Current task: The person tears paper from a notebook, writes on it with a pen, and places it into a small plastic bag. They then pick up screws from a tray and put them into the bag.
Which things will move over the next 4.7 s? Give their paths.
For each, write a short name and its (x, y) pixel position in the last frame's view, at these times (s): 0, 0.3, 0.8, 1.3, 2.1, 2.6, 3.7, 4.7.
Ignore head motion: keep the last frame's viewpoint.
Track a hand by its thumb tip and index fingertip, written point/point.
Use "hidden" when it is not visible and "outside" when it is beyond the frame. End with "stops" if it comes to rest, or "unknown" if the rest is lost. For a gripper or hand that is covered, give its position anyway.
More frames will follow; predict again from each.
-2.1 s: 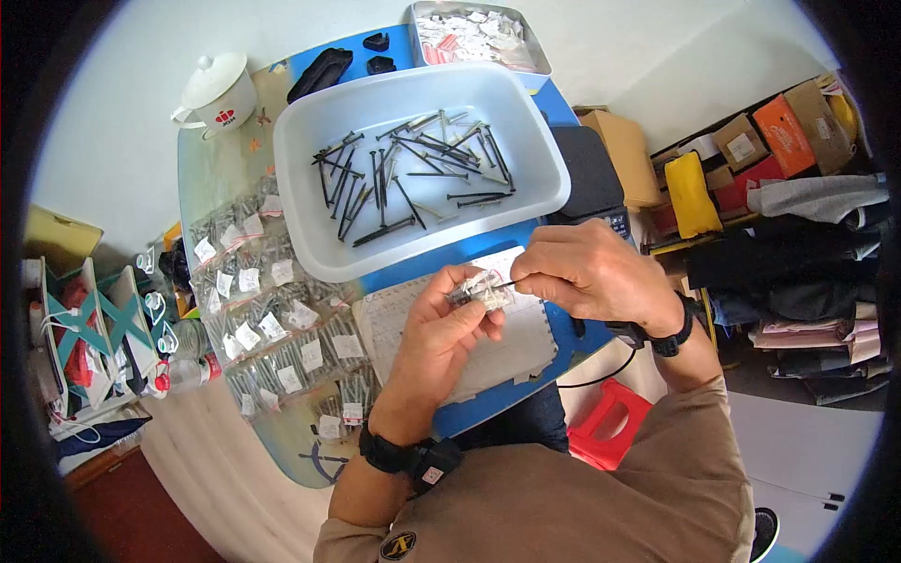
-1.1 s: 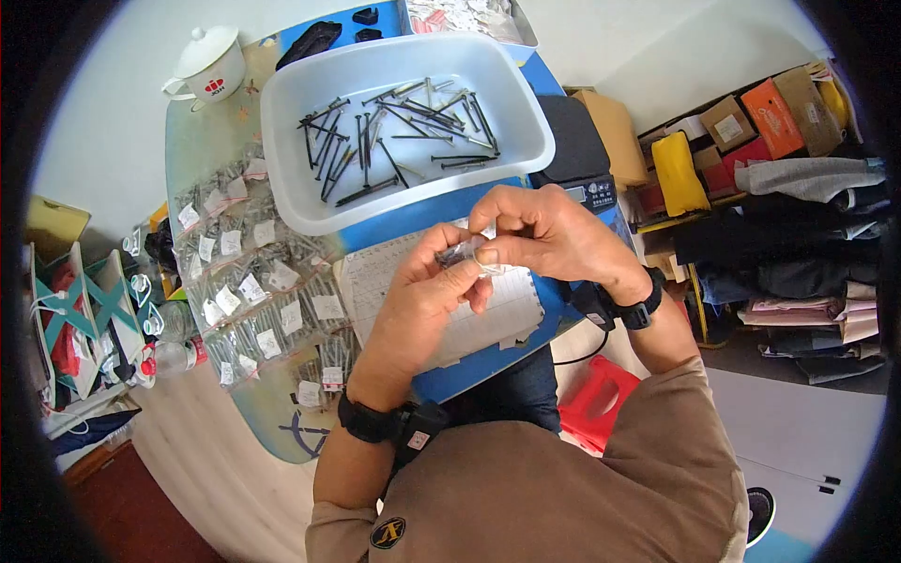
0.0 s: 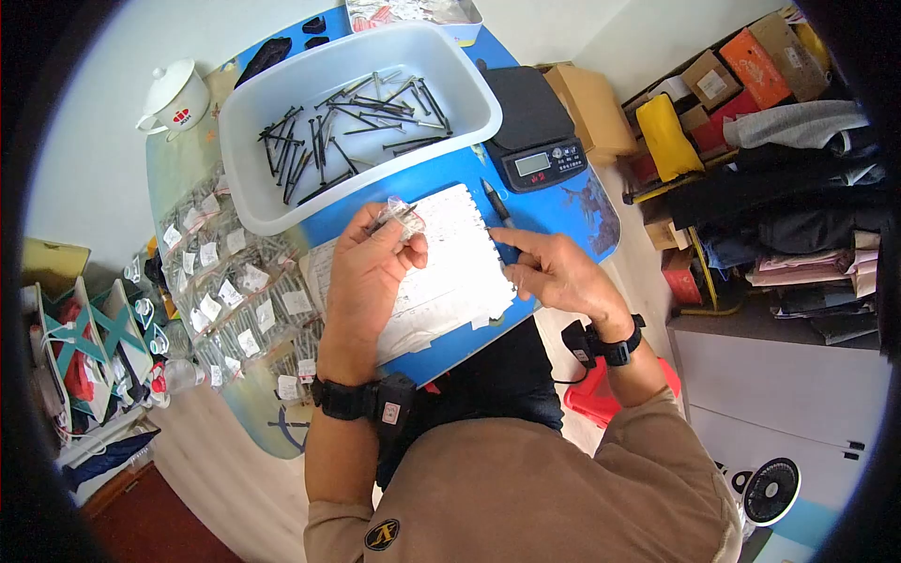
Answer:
small clear plastic bag of screws: (400, 220) (399, 219) (402, 219) (403, 220) (420, 202) (421, 206) (414, 200) (423, 198)
black screw: hidden hidden hidden hidden hidden hidden (397, 76) (439, 162)
left hand: (393, 218)/(402, 217) (392, 219)/(404, 217) (395, 216)/(404, 215) (395, 220)/(405, 213) (413, 203)/(421, 194) (416, 208)/(431, 203) (407, 196)/(431, 197) (407, 196)/(427, 195)
right hand: (513, 275)/(494, 234) (522, 286)/(510, 247) (518, 340)/(495, 304) (506, 359)/(480, 313) (453, 74)/(438, 67) (421, 79)/(410, 79) (422, 94)/(420, 94) (466, 164)/(448, 148)

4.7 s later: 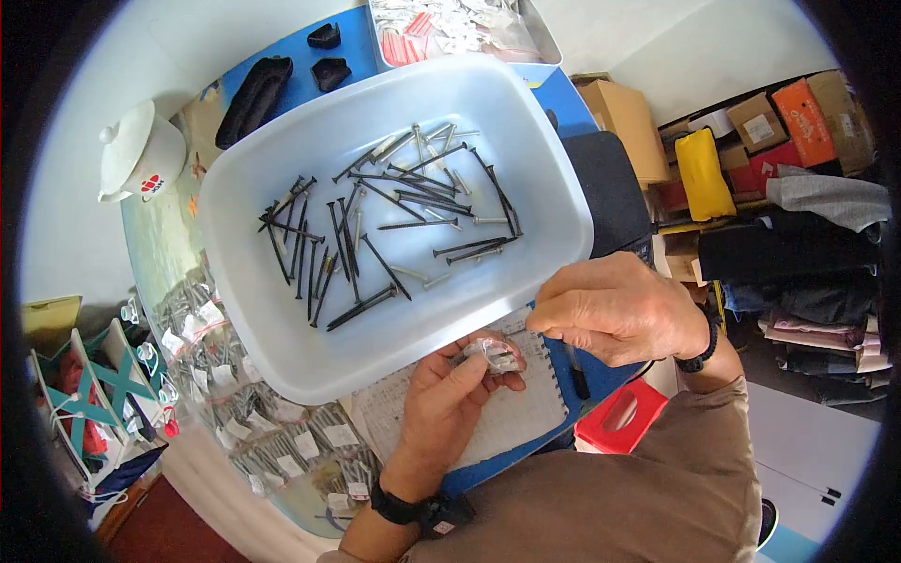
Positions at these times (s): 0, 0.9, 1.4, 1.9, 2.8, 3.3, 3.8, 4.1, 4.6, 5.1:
black screw: (524, 331) (514, 353) (511, 346) (508, 353) hidden hidden hidden hidden hidden hidden
black screw: hidden hidden hidden hidden hidden hidden hidden hidden (325, 279) (524, 351)
left hand: (476, 356)/(495, 343) (476, 351)/(504, 338) (476, 350)/(504, 334) (478, 350)/(506, 334) (492, 360)/(502, 334) (494, 362)/(507, 341) (502, 362)/(509, 351) (499, 358)/(506, 341) (499, 358)/(510, 339) (480, 351)/(506, 336)
right hand: (555, 333)/(540, 322) (551, 350)/(532, 346) (553, 340)/(529, 335) (541, 353)/(524, 343) (518, 367)/(504, 339) (515, 366)/(522, 352) (333, 249)/(330, 244) (341, 257)/(337, 254) (364, 271)/(348, 258) (554, 351)/(548, 341)

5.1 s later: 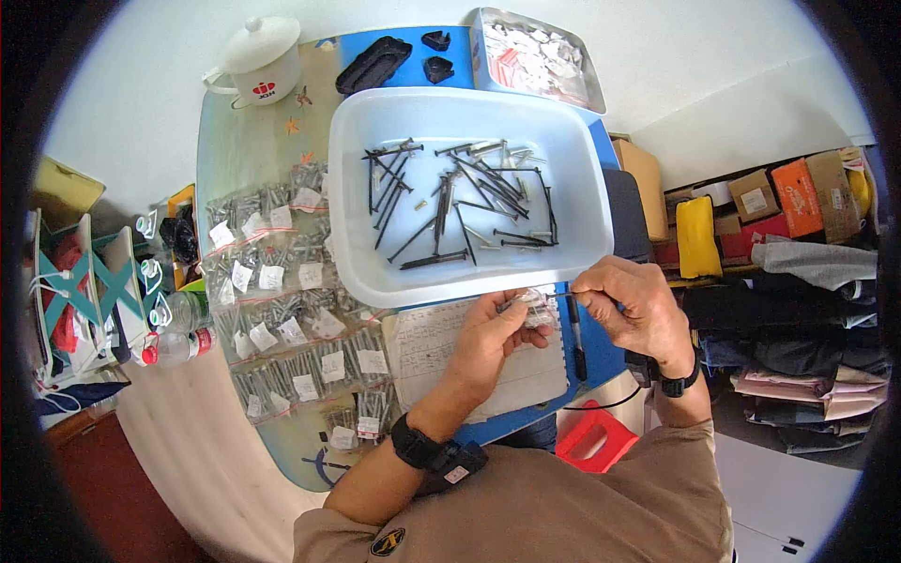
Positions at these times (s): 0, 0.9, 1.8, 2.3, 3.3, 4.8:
small clear plastic bag of screws: (532, 307) (538, 312) (536, 314) (534, 325) (527, 320) (526, 323)
black screw: (562, 294) (549, 307) hidden hidden hidden hidden
left hand: (522, 299)/(539, 296) (520, 299)/(536, 293) (518, 297)/(536, 297) (531, 312)/(542, 300) (538, 320)/(539, 296) (545, 321)/(543, 316)
right hand: (584, 297)/(582, 287) (572, 311)/(566, 301) (554, 317)/(552, 313) (541, 314)/(542, 299) (543, 315)/(554, 314) (432, 169)/(428, 159)

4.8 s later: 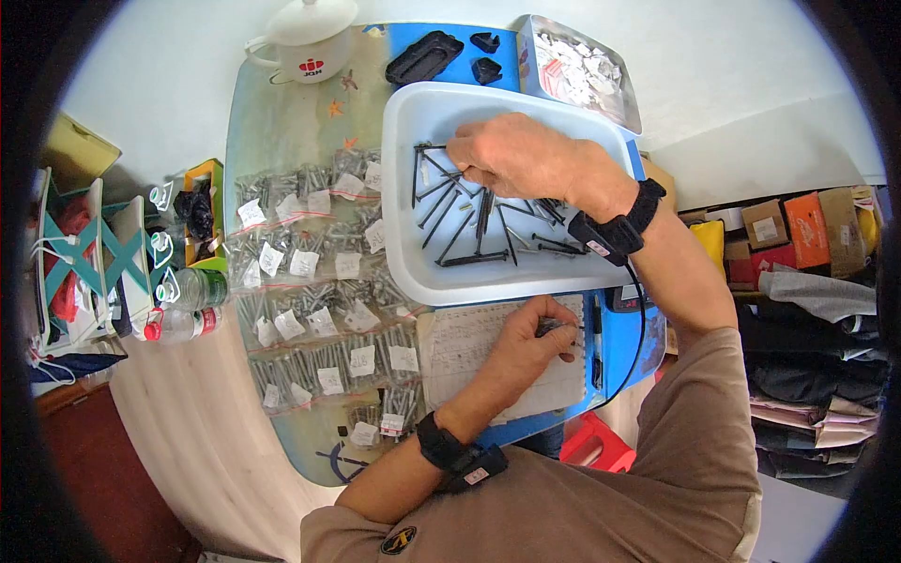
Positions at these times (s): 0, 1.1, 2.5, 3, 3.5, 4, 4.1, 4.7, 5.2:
black screw: hidden hidden hidden hidden hidden hidden hidden (538, 118) (599, 314)
left hand: (576, 330)/(573, 325) (562, 309)/(570, 310) (568, 324)/(571, 319) (578, 338)/(579, 333) (576, 333)/(578, 326) (575, 332)/(577, 324) (574, 332)/(576, 324) (576, 330)/(577, 322) (573, 322)/(574, 313)
right hand: (479, 171)/(477, 161) (619, 318)/(619, 317) (578, 333)/(584, 334) (594, 215)/(587, 204) (573, 208)/(555, 188) (570, 180)/(553, 170) (549, 158)/(532, 146) (547, 136)/(547, 129) (607, 324)/(609, 315)

